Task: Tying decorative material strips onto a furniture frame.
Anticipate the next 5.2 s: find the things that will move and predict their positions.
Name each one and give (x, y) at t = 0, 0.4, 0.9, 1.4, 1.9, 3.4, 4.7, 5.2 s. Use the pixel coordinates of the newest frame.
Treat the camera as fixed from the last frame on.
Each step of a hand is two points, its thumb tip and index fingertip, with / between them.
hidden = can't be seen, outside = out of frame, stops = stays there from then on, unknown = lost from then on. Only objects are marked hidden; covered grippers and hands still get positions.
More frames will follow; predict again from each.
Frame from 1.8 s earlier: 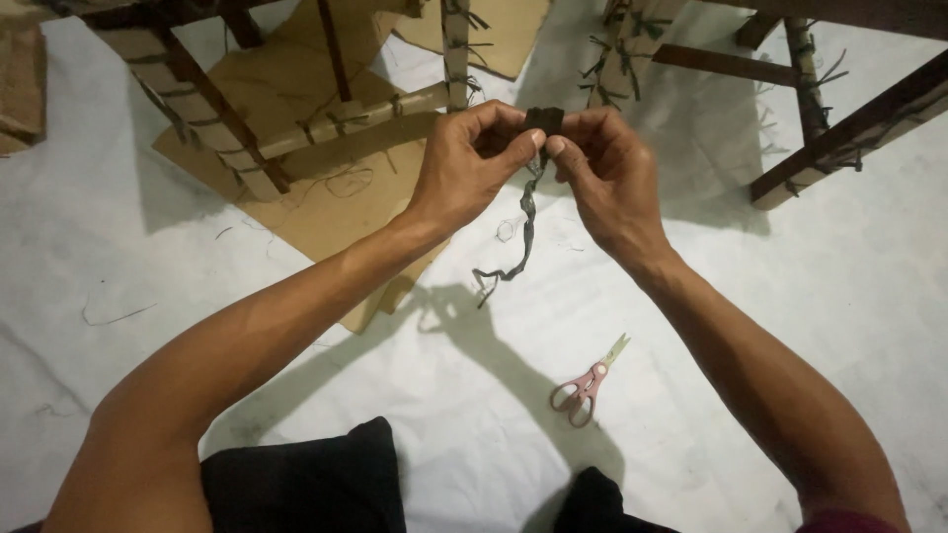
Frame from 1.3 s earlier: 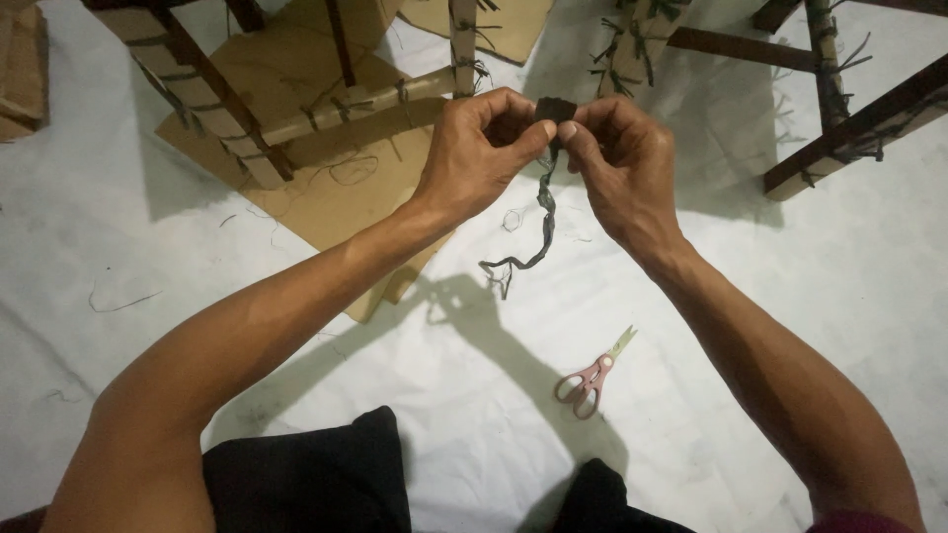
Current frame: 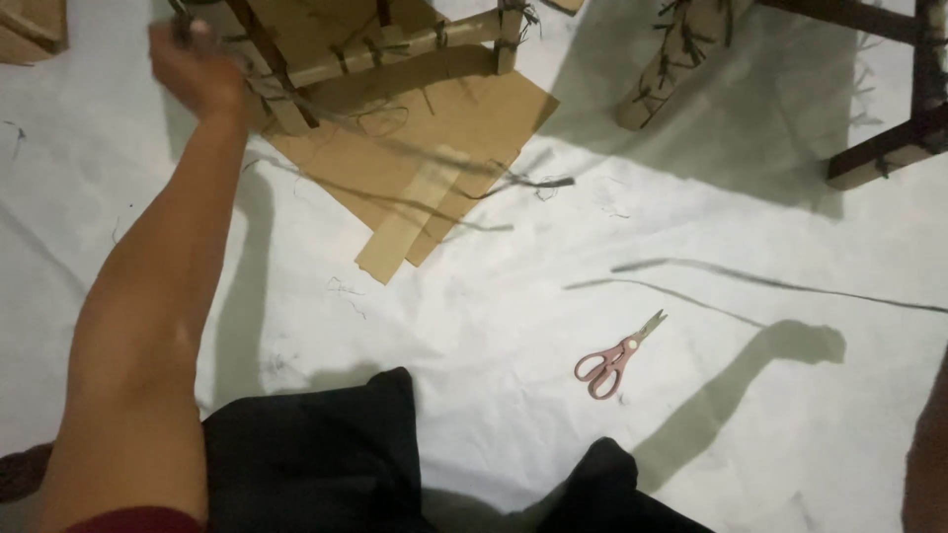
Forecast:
dark raffia strip with looped end: (430, 155) (481, 156) (575, 163) (590, 159) (581, 160) (276, 207) (365, 180) (365, 180)
thin dark raffia strip: hidden (703, 231) (625, 228) (618, 230) (618, 232) hidden (735, 115) (735, 115)
thin dark raffia strip: hidden hidden hidden hidden hidden hidden (448, 50) (468, 120)
left hand: (198, 23)/(191, 20) (507, 62)/(506, 39) (598, 107)/(593, 99) (607, 102)/(603, 89) (606, 98)/(602, 93) (191, 121)/(165, 122) (442, 67)/(455, 75) outside

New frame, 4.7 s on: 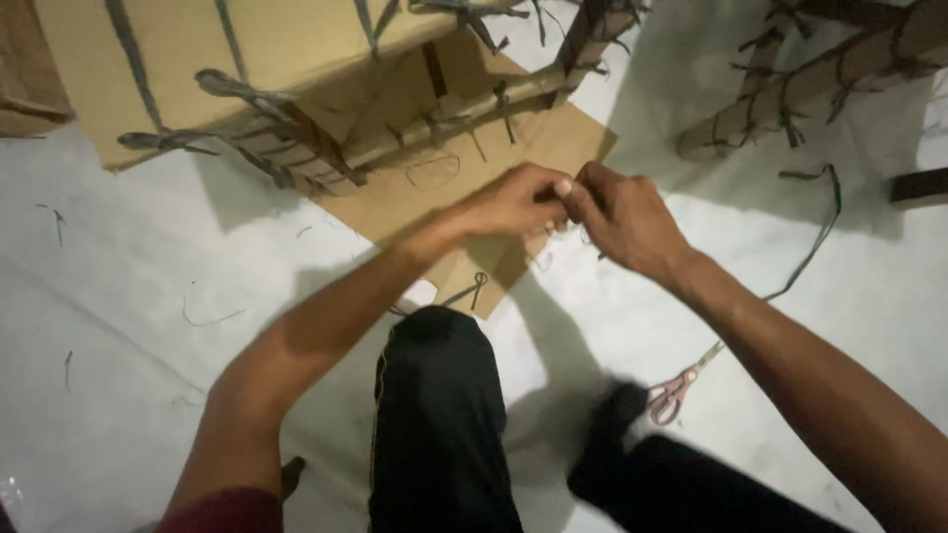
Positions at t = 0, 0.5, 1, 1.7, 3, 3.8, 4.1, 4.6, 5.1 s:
thin dark raffia strip: (572, 200) (537, 173) (545, 111) (557, 87) (540, 95) (543, 95) (544, 79) (543, 69) (534, 67)
left hand: (565, 215)/(575, 217) (474, 47)/(482, 45) (556, 61)/(547, 80) (546, 71)/(546, 66) (551, 80)/(537, 74) (545, 49)/(551, 52) (540, 65)/(533, 63) (531, 93)/(538, 72) (520, 72)/(516, 56)
right hand: (573, 183)/(578, 200) (557, 191)/(561, 205) (552, 93)/(539, 92) (576, 86)/(563, 93) (523, 135)/(522, 142) (554, 132)/(548, 134) (554, 118)/(546, 118) (553, 55)/(552, 71) (555, 76)/(544, 54)

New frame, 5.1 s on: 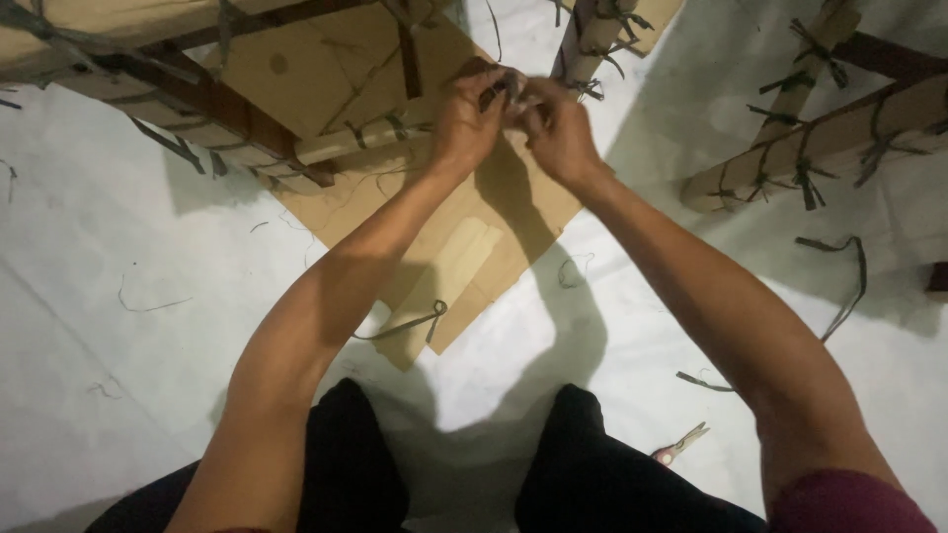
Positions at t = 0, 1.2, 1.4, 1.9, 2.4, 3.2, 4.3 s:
thin dark raffia strip: (511, 92) (532, 91) (520, 94) (505, 89) (520, 95) (526, 105) (530, 76)
left hand: (499, 96)/(497, 79) (539, 131)/(527, 113) (537, 137)/(535, 127) (533, 83)/(529, 80) (499, 95)/(518, 76) (511, 126)/(524, 119) (516, 62)/(519, 56)
right hand: (527, 104)/(518, 78) (543, 69)/(545, 95) (525, 88)/(529, 105) (523, 93)/(519, 102) (535, 83)/(522, 95) (539, 74)/(531, 78) (533, 82)/(531, 99)

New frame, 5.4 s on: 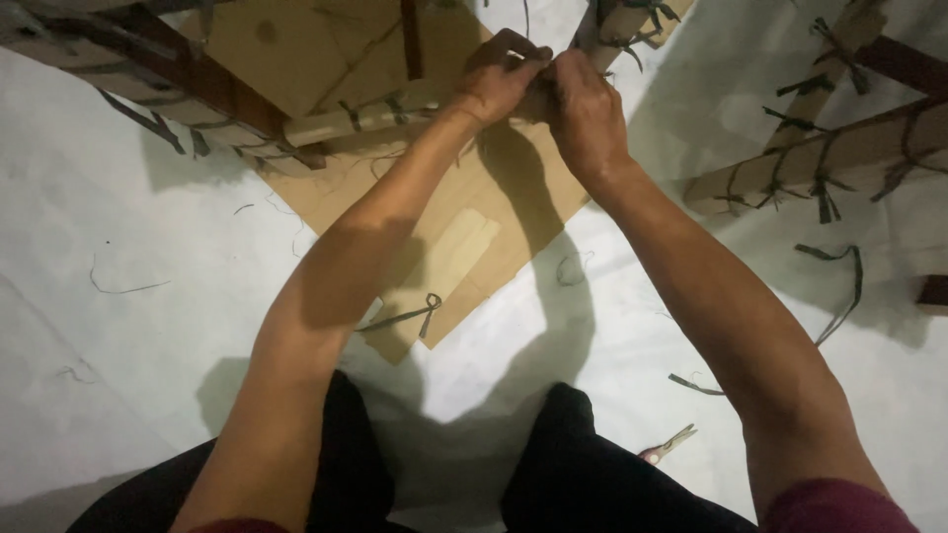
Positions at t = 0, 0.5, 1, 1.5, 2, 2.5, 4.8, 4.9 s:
thin dark raffia strip: (542, 67) (526, 86) (532, 83) (529, 79) (531, 82) (538, 72) (559, 85) (559, 85)
left hand: (547, 61)/(530, 59) (454, 57)/(472, 54) (528, 86)/(524, 53) (542, 85)/(531, 88) (539, 112)/(553, 91) (533, 53)/(528, 79) (478, 81)/(452, 85) (443, 119)/(424, 103)
right hand: (552, 90)/(555, 70) (558, 157)/(550, 154) (551, 80)/(558, 79) (536, 97)/(533, 83) (538, 75)/(536, 82) (538, 90)/(531, 76) (660, 239)/(656, 214) (723, 257)/(723, 242)

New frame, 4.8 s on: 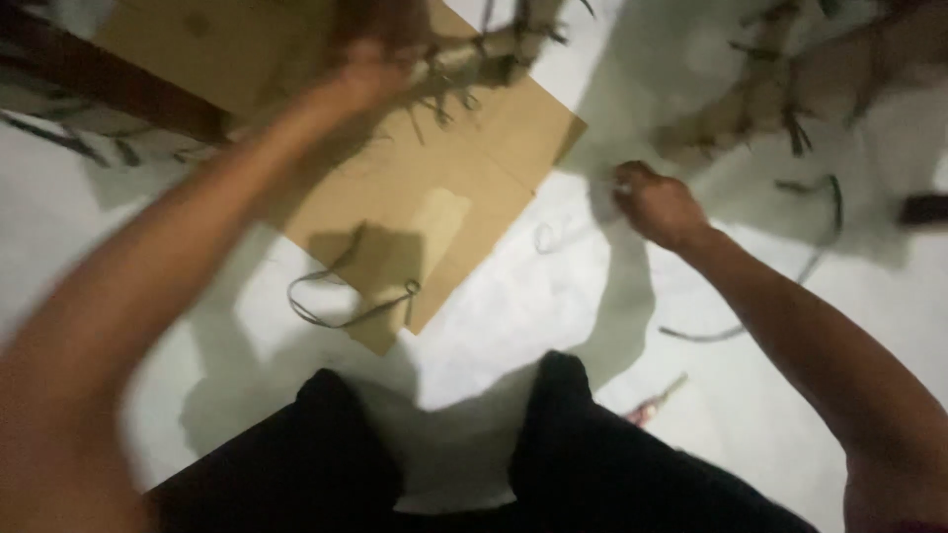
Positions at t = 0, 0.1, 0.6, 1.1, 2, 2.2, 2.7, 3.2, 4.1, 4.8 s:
thin dark raffia strip: (819, 256) (819, 256) (788, 260) (488, 171) (439, 209) (415, 201) (335, 194) (348, 198) (292, 128) (315, 127)
left hand: (419, 62)/(395, 69) (385, 107)/(365, 93) (308, 242)/(323, 227) (252, 213)/(265, 196) (276, 168)/(276, 136) (304, 121)/(304, 115) (312, 98)/(300, 111) (308, 92)/(316, 81) (306, 166)/(316, 150) (322, 160)/(327, 137)
right hand: (624, 199)/(617, 174) (686, 208)/(684, 194) (787, 263)/(786, 265) (523, 164)/(535, 166) (414, 174)/(420, 169) (393, 164)/(398, 166) (317, 141)/(314, 141) (330, 149)/(318, 154) (314, 81)/(336, 106) (354, 75)/(370, 102)

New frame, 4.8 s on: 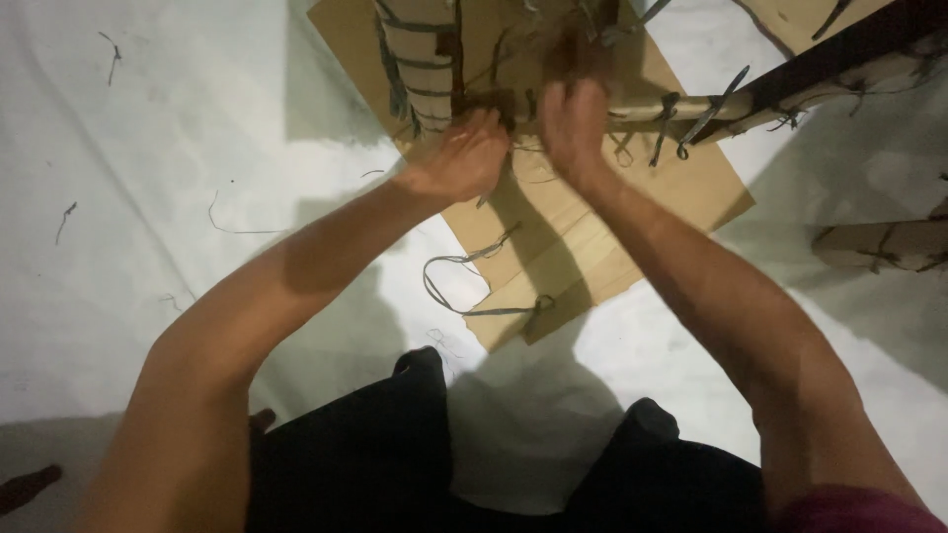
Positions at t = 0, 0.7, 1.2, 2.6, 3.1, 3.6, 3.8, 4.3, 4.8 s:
thin dark raffia strip: (511, 126) (520, 142) (498, 149) (493, 96) (498, 110) (501, 118) (502, 106) (503, 115) (509, 107)
left hand: (491, 157)/(499, 136) (511, 146)/(517, 132) (501, 153)/(485, 158) (481, 160)/(484, 163) (494, 113)/(493, 119) (486, 100)/(506, 95) (502, 115)/(504, 111) (492, 92)/(512, 109) (489, 98)/(499, 91)
right hand: (549, 87)/(549, 116) (500, 150)/(519, 128) (504, 152)/(499, 163) (526, 78)/(515, 52) (505, 127)/(511, 129) (514, 125)/(502, 126) (520, 117)/(511, 106) (528, 121)/(529, 112) (526, 116)/(530, 110)

